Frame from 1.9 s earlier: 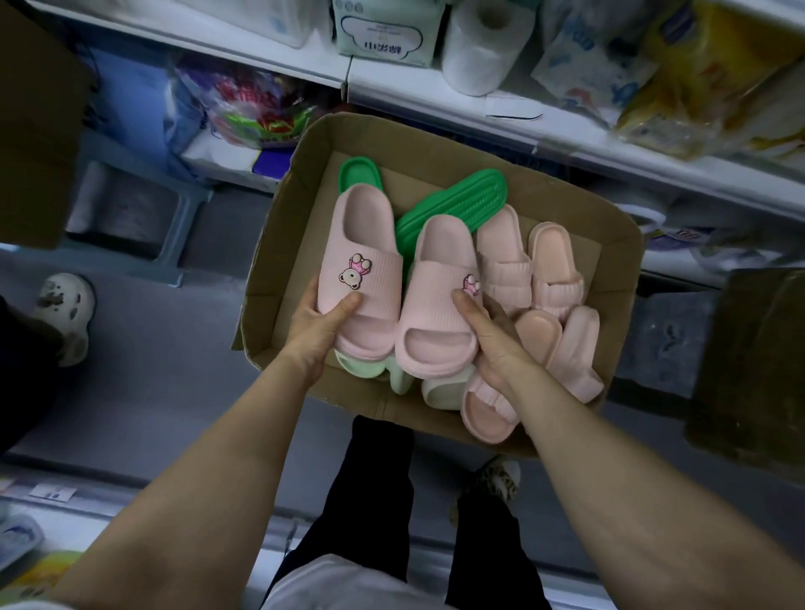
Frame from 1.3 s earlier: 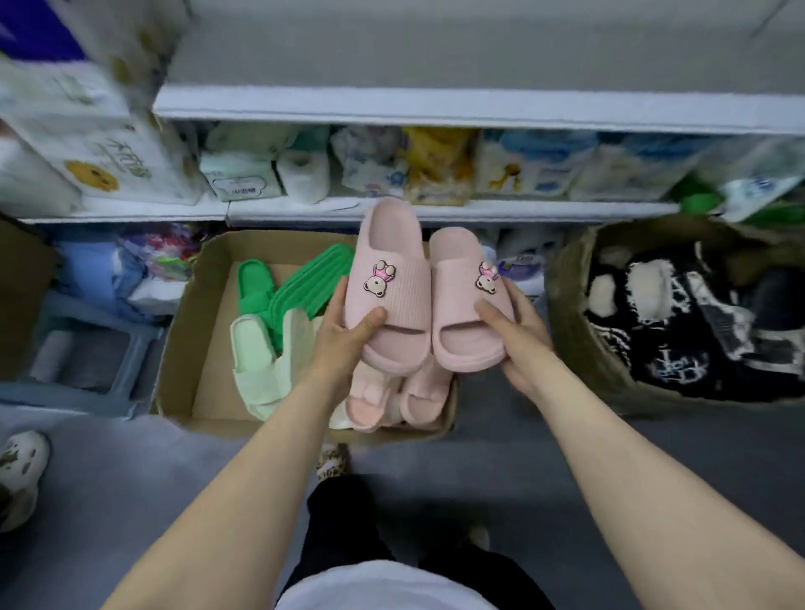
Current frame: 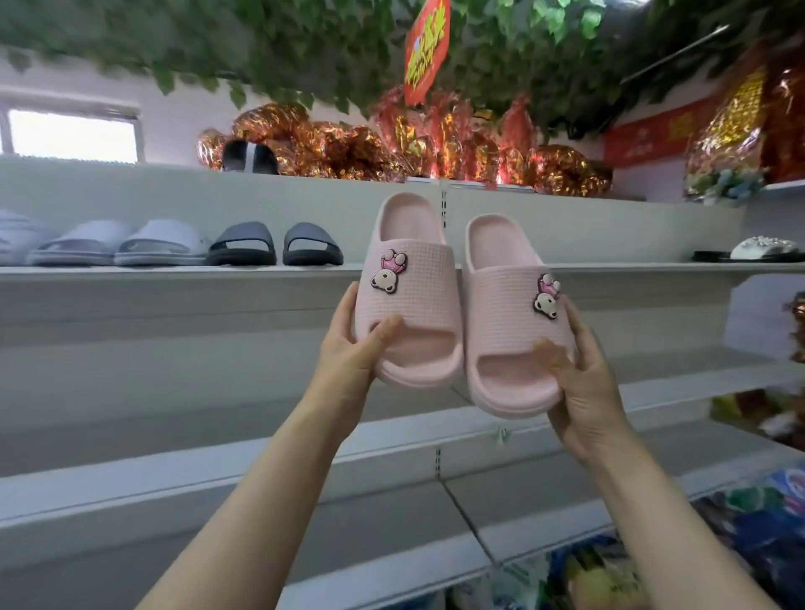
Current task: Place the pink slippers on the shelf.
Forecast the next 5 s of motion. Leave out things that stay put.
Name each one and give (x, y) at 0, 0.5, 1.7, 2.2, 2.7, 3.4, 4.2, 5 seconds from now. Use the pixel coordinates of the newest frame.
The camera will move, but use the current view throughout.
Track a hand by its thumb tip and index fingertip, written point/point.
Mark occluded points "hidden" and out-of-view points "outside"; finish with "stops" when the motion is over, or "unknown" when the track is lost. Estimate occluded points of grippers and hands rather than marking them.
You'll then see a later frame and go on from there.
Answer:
pink slipper with bear charm: (409, 289) (394, 250) (405, 233) (396, 237) (394, 238) hidden hidden hidden
pink slipper with bear charm: (513, 314) (505, 257) (461, 242) (452, 237) (441, 239) (449, 241) stops
left hand: (401, 325)/(375, 284) (400, 246)/(381, 244) (449, 242)/(402, 218) (428, 249)/(392, 231) (428, 246)/(392, 238) (281, 252)/(244, 226) outside outside
right hand: (530, 343)/(551, 299) (534, 279)/(535, 242) (483, 211)/(480, 225) (451, 245)/(456, 227) (439, 249)/(449, 229) (343, 240)/(346, 210) outside outside

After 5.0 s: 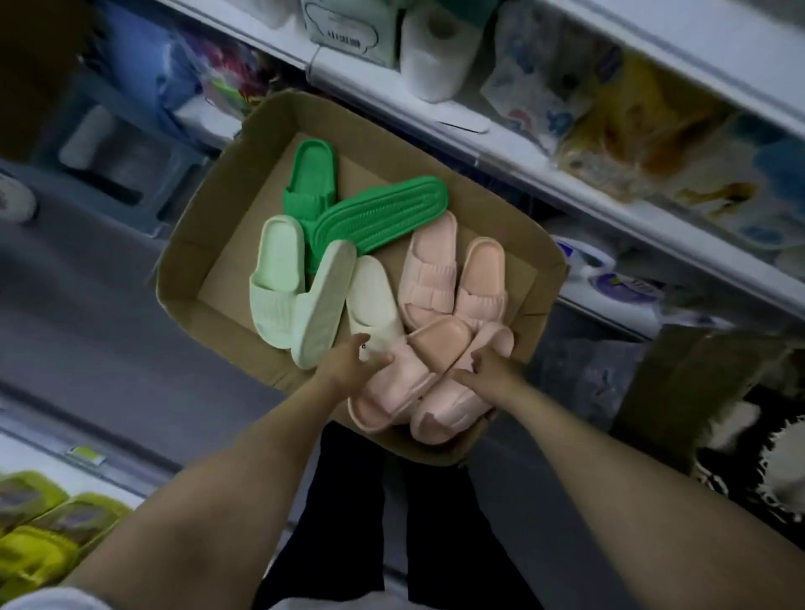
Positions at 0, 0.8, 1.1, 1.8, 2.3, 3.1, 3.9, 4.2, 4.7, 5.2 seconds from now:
pink slipper with ruffled strap: (406, 374) (377, 335) (372, 337) (663, 451) hidden hidden hidden hidden hidden hidden
pink slipper with ruffled strap: (460, 387) (447, 351) (439, 370) (753, 491) hidden hidden hidden hidden hidden hidden
left hand: (392, 355)/(366, 338) (374, 344)/(365, 339) (371, 336)/(365, 333) (692, 532)/(700, 441) unknown
right hand: (450, 370)/(468, 361) (425, 344)/(481, 323) (419, 347)/(452, 353) (804, 582)/outside unknown

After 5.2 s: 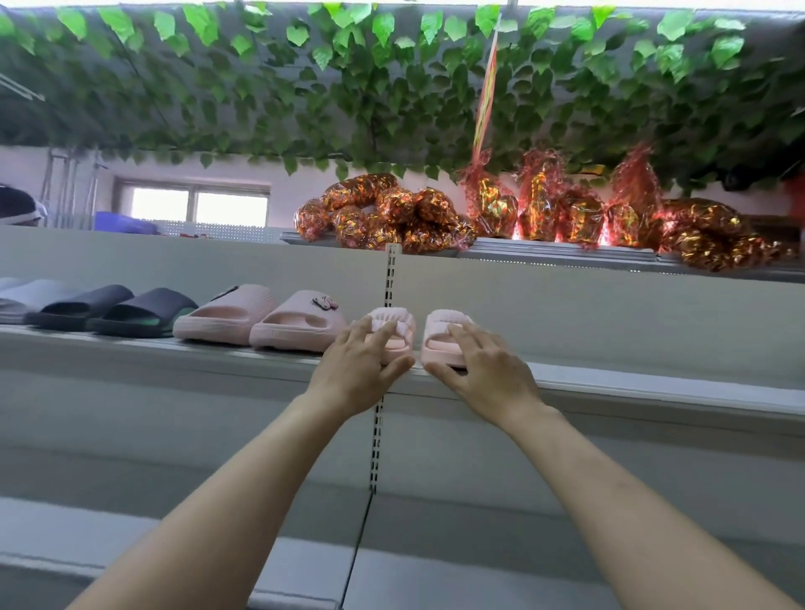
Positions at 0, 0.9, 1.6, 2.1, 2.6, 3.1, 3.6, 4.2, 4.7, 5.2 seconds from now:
left hand: (409, 355)/(393, 321) outside outside outside outside outside outside outside outside outside
right hand: (428, 363)/(448, 328) outside outside outside outside outside outside outside outside unknown

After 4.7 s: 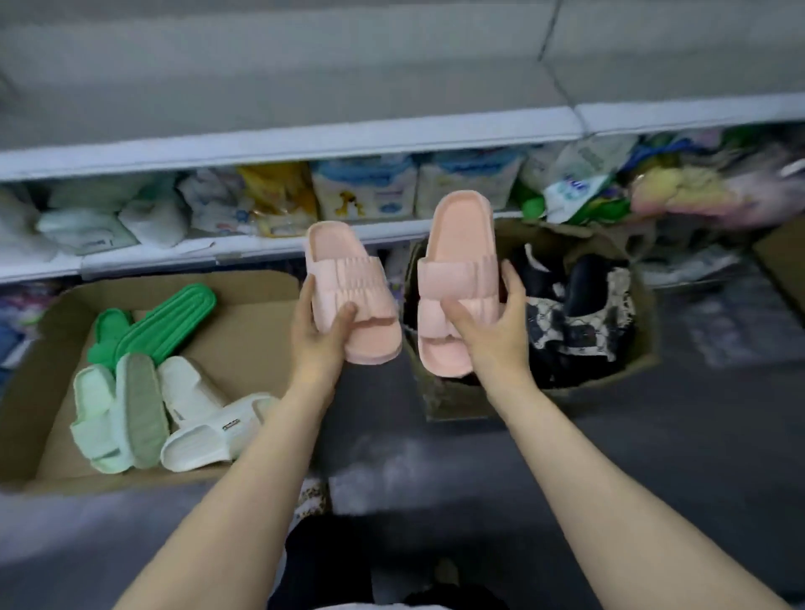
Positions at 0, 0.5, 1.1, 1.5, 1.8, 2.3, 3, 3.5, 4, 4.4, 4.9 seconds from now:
pink slipper with ruffled strap: (352, 292) outside outside outside outside outside outside outside outside outside outside
pink slipper with ruffled strap: (458, 283) outside outside hidden outside outside outside outside outside outside outside
left hand: (356, 304)/(319, 280) outside outside outside outside outside outside outside outside outside outside
right hand: (443, 298)/(497, 261) outside outside outside outside outside outside outside outside outside outside

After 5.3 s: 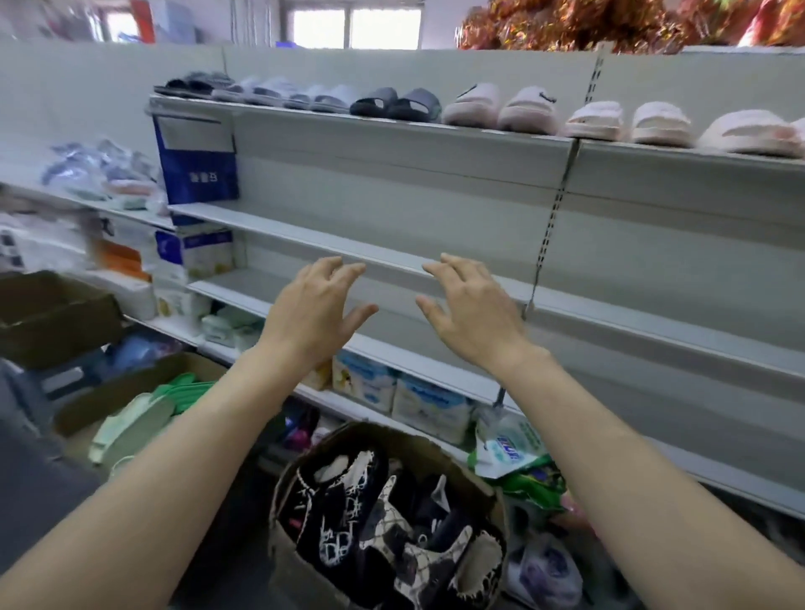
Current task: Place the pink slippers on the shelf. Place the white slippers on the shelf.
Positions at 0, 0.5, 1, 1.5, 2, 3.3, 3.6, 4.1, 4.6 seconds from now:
white ribbed slipper: hidden (167, 442) (167, 442) (167, 442) (167, 442) (186, 439) (186, 438) (190, 431) (183, 432)
white ribbed slipper: hidden (158, 481) (158, 481) (158, 481) (164, 472) (219, 446) (218, 444) (226, 437) (217, 445)
left hand: (373, 304)/(357, 262) (195, 286)/(187, 264) (156, 359)/(148, 352) (133, 434)/(125, 437) (138, 440)/(132, 449) (177, 446)/(168, 454) (179, 436)/(170, 457) (178, 429)/(177, 439) (177, 425)/(175, 424)
right hand: (421, 295)/(431, 263) (238, 279)/(253, 259) (200, 354)/(211, 347) (157, 447)/(181, 438) (165, 464)/(181, 461) (211, 438)/(222, 446) (200, 439)/(224, 439) (209, 434)/(237, 427) (200, 436)/(231, 436)

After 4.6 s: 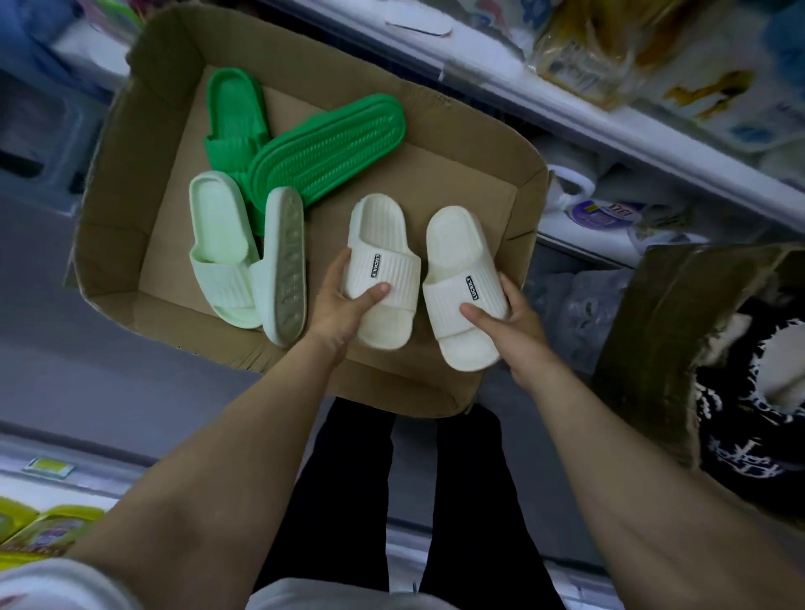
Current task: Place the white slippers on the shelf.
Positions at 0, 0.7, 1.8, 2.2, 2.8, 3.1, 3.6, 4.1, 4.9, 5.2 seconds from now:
white ribbed slipper: (382, 272) (605, 354) hidden hidden hidden hidden hidden hidden hidden hidden
white ribbed slipper: (463, 288) (734, 389) hidden hidden hidden hidden hidden hidden hidden hidden
left hand: (389, 285)/(350, 252) (629, 409)/(584, 317) unknown
right hand: (460, 308)/(490, 274) (754, 432)/(796, 376) unknown

